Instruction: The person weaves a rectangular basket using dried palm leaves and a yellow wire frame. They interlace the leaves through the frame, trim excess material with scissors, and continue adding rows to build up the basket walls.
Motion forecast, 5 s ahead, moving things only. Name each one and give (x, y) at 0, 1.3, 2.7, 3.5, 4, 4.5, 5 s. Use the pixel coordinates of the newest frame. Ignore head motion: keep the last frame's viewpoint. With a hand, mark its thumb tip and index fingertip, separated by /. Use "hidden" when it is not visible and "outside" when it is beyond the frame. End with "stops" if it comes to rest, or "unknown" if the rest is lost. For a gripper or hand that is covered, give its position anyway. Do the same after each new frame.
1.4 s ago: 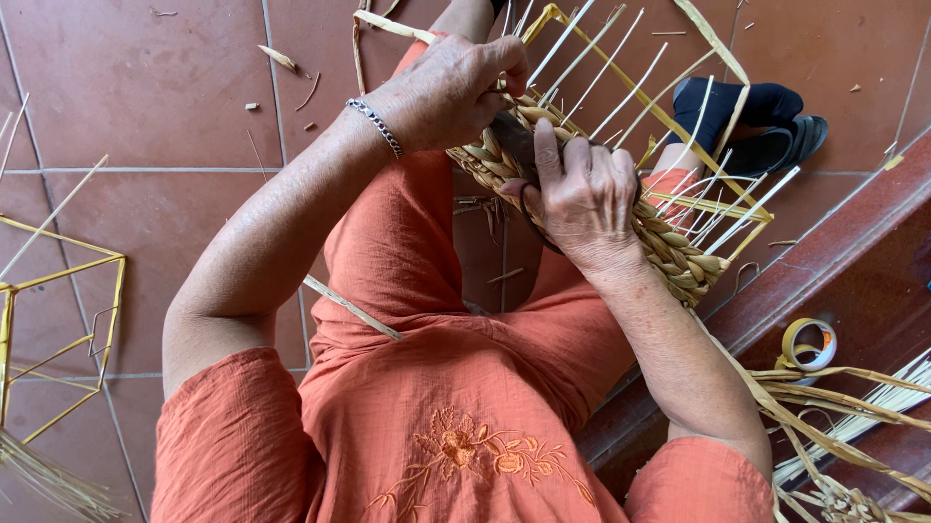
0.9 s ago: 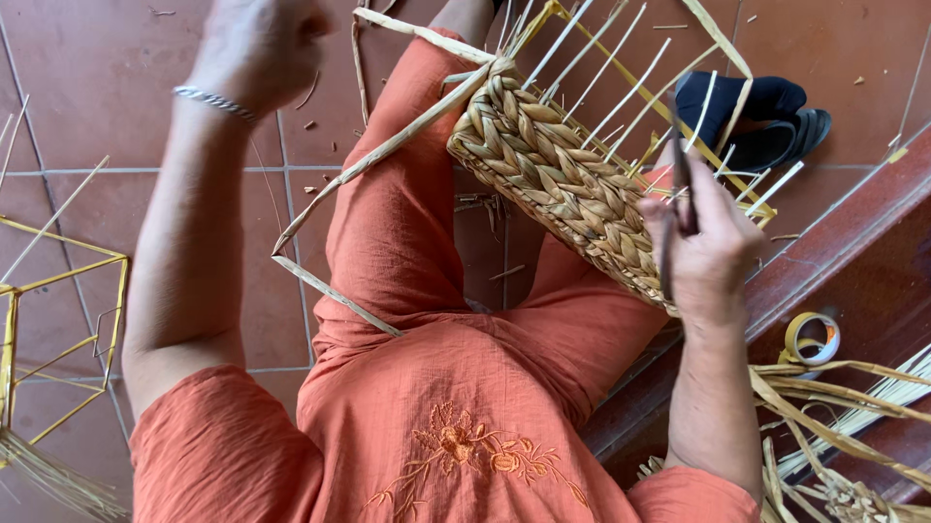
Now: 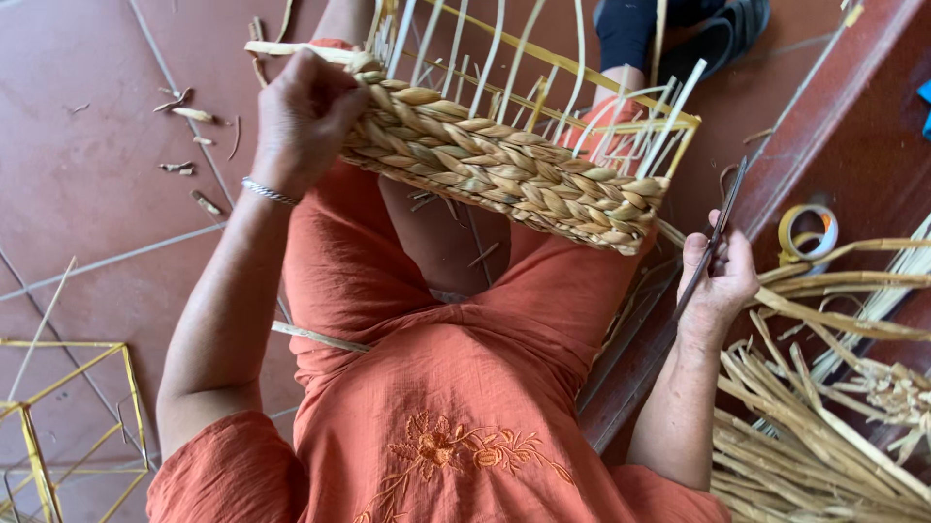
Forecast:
woven basket on yellow wire frame: (495, 131) (525, 130) (548, 184) stops
dark metal scissors: (713, 244) (708, 261) (661, 351) (599, 330) (585, 326) (575, 325) (587, 311)
left hand: (367, 92)/(347, 84) (334, 234)/(328, 230) (577, 296)/(578, 278) (559, 256)/(562, 261) (560, 261)/(562, 264) (571, 260)/(567, 258) (514, 258)/(515, 258)
right hand: (694, 235)/(716, 220) (705, 269)/(701, 208) (647, 331)/(677, 336) (573, 351)/(618, 318) (564, 338)/(605, 312) (562, 341)/(598, 326) (567, 332)/(595, 291)

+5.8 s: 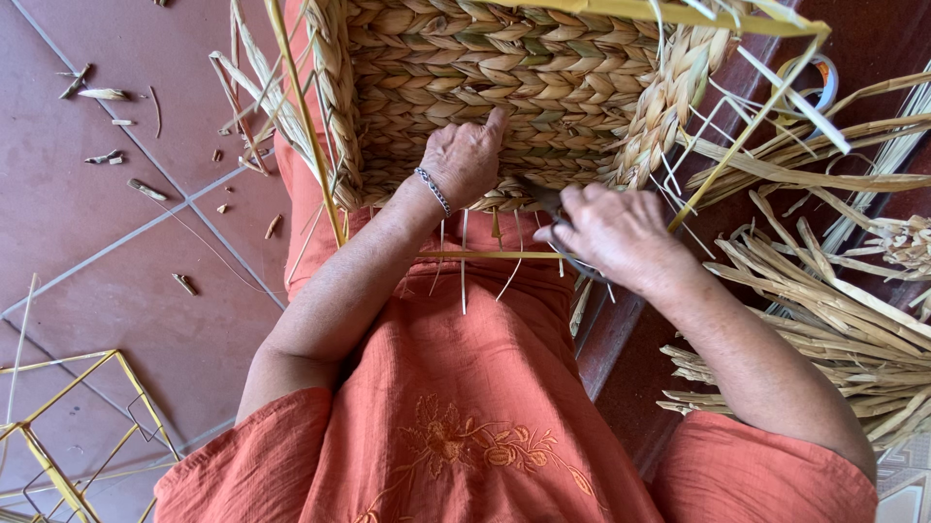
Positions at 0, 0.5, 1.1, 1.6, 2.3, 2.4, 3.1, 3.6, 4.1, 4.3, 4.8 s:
dark metal scissors: (559, 218) (562, 216) (546, 208) (545, 206) (532, 211) (530, 208) (466, 196) (517, 164) (520, 194) (495, 195) (467, 198)
left hand: (485, 152)/(497, 119) (490, 186)/(504, 168) (499, 177)/(518, 151) (501, 171)/(518, 151) (441, 172)/(434, 171) (433, 168)/(428, 170) (420, 154)/(419, 157) (416, 111)/(412, 112) (428, 166)/(433, 167) (418, 157)/(424, 157) (418, 162)/(425, 158)
right hand: (544, 240)/(581, 211) (540, 239)/(563, 180) (543, 228)/(569, 200) (545, 225)/(562, 197) (531, 237)/(523, 184) (524, 241)/(517, 184) (466, 221)/(453, 172) (491, 184)/(507, 150) (504, 226)/(508, 173) (492, 224)/(487, 175) (470, 211)/(458, 176)

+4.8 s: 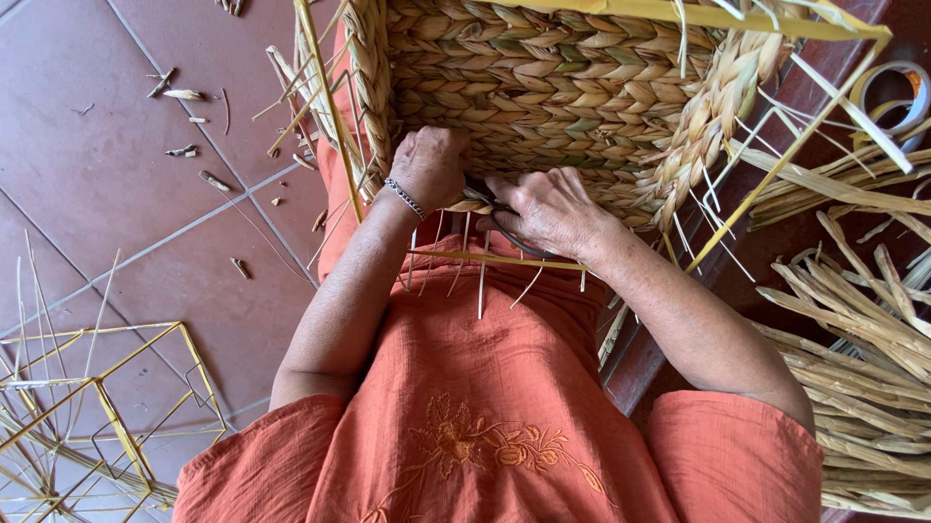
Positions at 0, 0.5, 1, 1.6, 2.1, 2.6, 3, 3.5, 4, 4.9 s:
woven basket on yellow wire frame: (545, 99) (548, 93) (559, 95) (555, 87) (563, 91) (553, 92) (560, 91) (560, 91) (563, 91) (562, 82)
dark metal scissors: (498, 203) (497, 197) (490, 194) (470, 186) (463, 188) (454, 187) (458, 190) (470, 185) (459, 190) (553, 131)
left hand: (454, 165)/(460, 162) (321, 127)/(313, 127) (375, 158)/(369, 98) (388, 202)/(373, 111) (404, 195)/(379, 108) (397, 210)/(382, 101) (410, 200)/(391, 108) (411, 194)/(391, 105) (407, 204)/(390, 112) (394, 182)/(377, 102)
right hand: (499, 217)/(490, 182) (482, 218)/(489, 166) (474, 212)/(478, 162) (441, 168)/(479, 211) (443, 170)/(476, 221) (440, 166)/(476, 222) (440, 167)/(468, 221) (462, 167)/(459, 194) (447, 155)/(443, 193) (535, 129)/(525, 125)

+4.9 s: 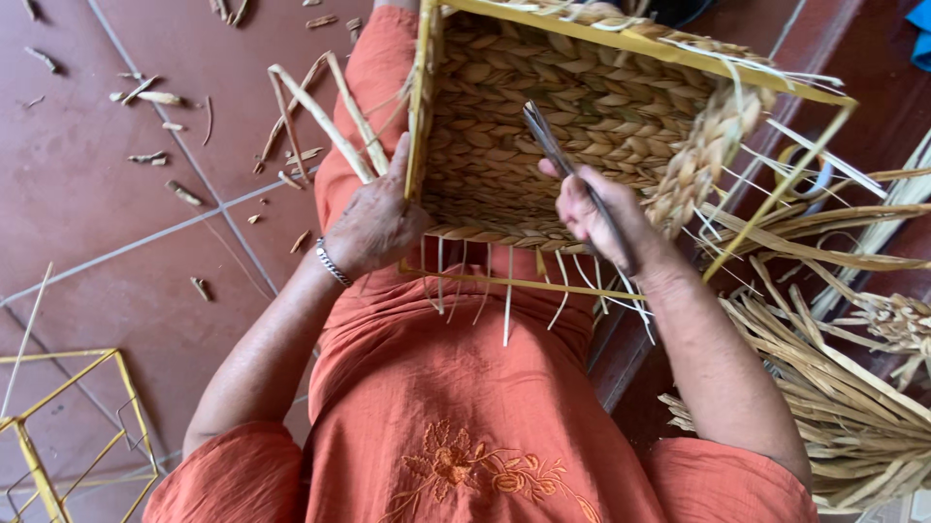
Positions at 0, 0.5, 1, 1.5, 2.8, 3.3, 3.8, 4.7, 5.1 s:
woven basket on yellow wire frame: (575, 134) (568, 142) (567, 140) (570, 138) (568, 140) (568, 141) (571, 142) (532, 130) (527, 129)
dark metal scissors: (575, 177) (657, 123) (662, 119) (663, 121) (668, 119) (668, 121) (672, 126) (580, 198) (569, 208)
left hand: (408, 210)/(397, 132) (404, 214)/(399, 122) (406, 219)/(401, 128) (408, 221)/(402, 126) (405, 221)/(400, 131) (409, 216)/(403, 129) (407, 217)/(408, 131) (373, 180)/(375, 120) (538, 150)/(539, 139)
right hand: (569, 176)/(541, 168) (615, 145)/(665, 110) (628, 124)/(678, 86) (630, 130)/(679, 93) (635, 131)/(662, 77) (634, 135)/(676, 90) (644, 137)/(677, 80) (553, 232)/(587, 167) (535, 242)/(581, 185)

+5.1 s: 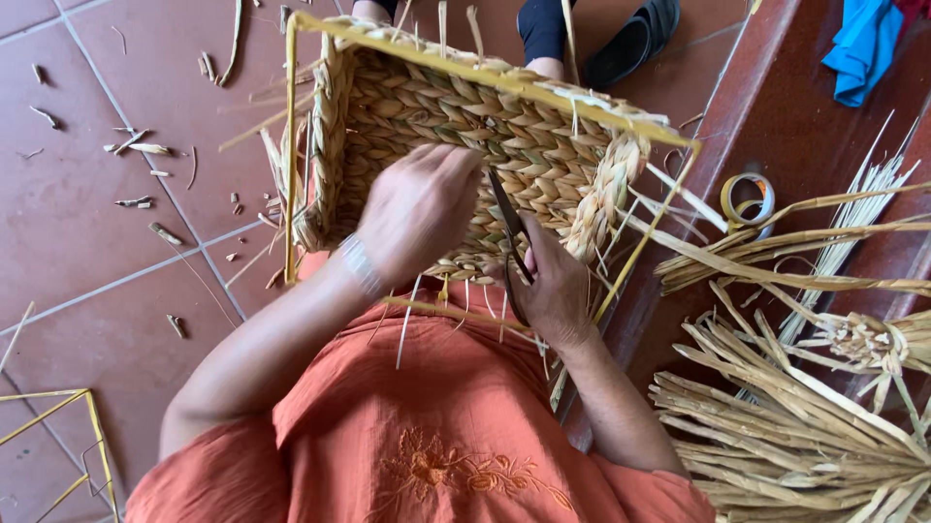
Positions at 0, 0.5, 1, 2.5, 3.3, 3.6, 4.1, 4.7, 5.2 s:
woven basket on yellow wire frame: (468, 163) (472, 169) (478, 168) (483, 171) (478, 169) (481, 170) (468, 172) (459, 182) (456, 182)
dark metal scissors: (512, 232) (542, 238) (570, 169) (545, 150) (500, 131) (499, 134) (748, 261) (651, 283) (641, 302)
left hand: (469, 177)/(470, 168) (524, 89)/(527, 98) (520, 84)/(525, 97) (473, 86)/(485, 88) (459, 81)/(469, 81) (451, 84)/(465, 87) (500, 120)/(500, 119) (520, 161)/(520, 159) (544, 248)/(549, 233)
right hand: (482, 265)/(522, 211) (516, 259)/(547, 210) (548, 171)/(562, 156) (521, 175)/(536, 124) (466, 146)/(487, 105) (471, 151)/(493, 128) (681, 252)/(728, 244) (611, 279)/(645, 265) (608, 288)/(641, 277)

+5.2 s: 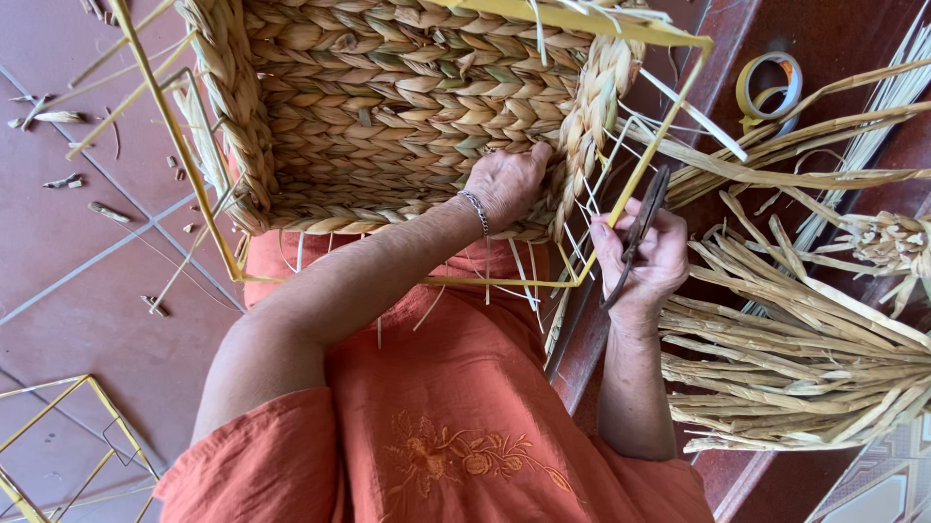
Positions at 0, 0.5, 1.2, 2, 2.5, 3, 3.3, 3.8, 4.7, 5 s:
woven basket on yellow wire frame: (415, 113) (416, 110) (441, 104) (427, 110) (431, 100) (447, 108) (433, 99) (416, 73) (394, 1) outside
dark metal scissors: (637, 235) (650, 245) (587, 164) (546, 255) (529, 256) (525, 262) (539, 238) (721, 147) (685, 260) (685, 261)
left hand: (528, 178)/(533, 160) (529, 170)/(530, 156) (541, 158)/(546, 130) (525, 49)/(530, 48) (101, 69)/(114, 48) (176, 192)/(189, 193) (215, 210)/(208, 183) (233, 103)/(228, 123) outside outside
right hand: (599, 222)/(636, 206) (633, 266)/(661, 205) (597, 167)/(605, 153) (543, 277)/(553, 227) (532, 282)/(538, 230) (527, 285)/(538, 240) (539, 257)/(555, 215) (690, 162)/(729, 117) (717, 248)/(707, 254) (670, 267)/(708, 259)

